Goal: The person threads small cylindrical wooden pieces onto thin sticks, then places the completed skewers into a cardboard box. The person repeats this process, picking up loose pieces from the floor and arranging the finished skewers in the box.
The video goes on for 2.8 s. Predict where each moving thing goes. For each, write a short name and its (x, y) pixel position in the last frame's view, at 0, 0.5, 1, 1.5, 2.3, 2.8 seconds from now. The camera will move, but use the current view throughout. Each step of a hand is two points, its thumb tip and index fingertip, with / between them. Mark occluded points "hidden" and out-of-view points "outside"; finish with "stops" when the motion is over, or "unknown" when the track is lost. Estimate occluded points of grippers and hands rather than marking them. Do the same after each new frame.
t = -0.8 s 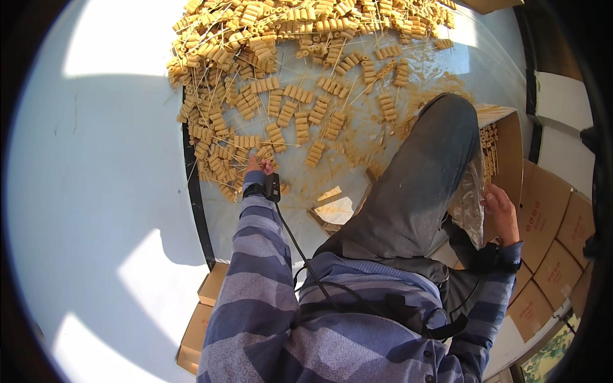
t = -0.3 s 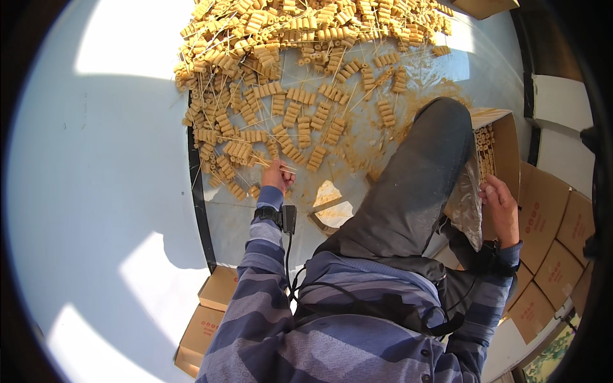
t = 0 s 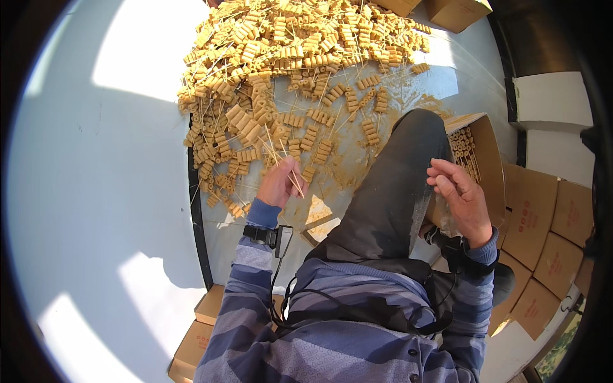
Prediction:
bunch of skewers with tan cylindrical pieces: (255, 130) (385, 145) (447, 146) (444, 145) (434, 152) (484, 193)
single skewer with tan cylindrical pieces: hidden hidden (267, 166) (268, 159) (410, 130) (468, 190)
left hand: (287, 157)/(296, 173) (393, 228)/(385, 244) (272, 177)/(272, 176) (285, 160)/(283, 150) (388, 212)/(412, 198) (444, 270)/(460, 265)
right hand: (441, 181)/(434, 165) (374, 199)/(352, 202) (442, 172)/(425, 177) (440, 176)/(424, 183) (429, 179)/(408, 181) (466, 221)/(451, 217)

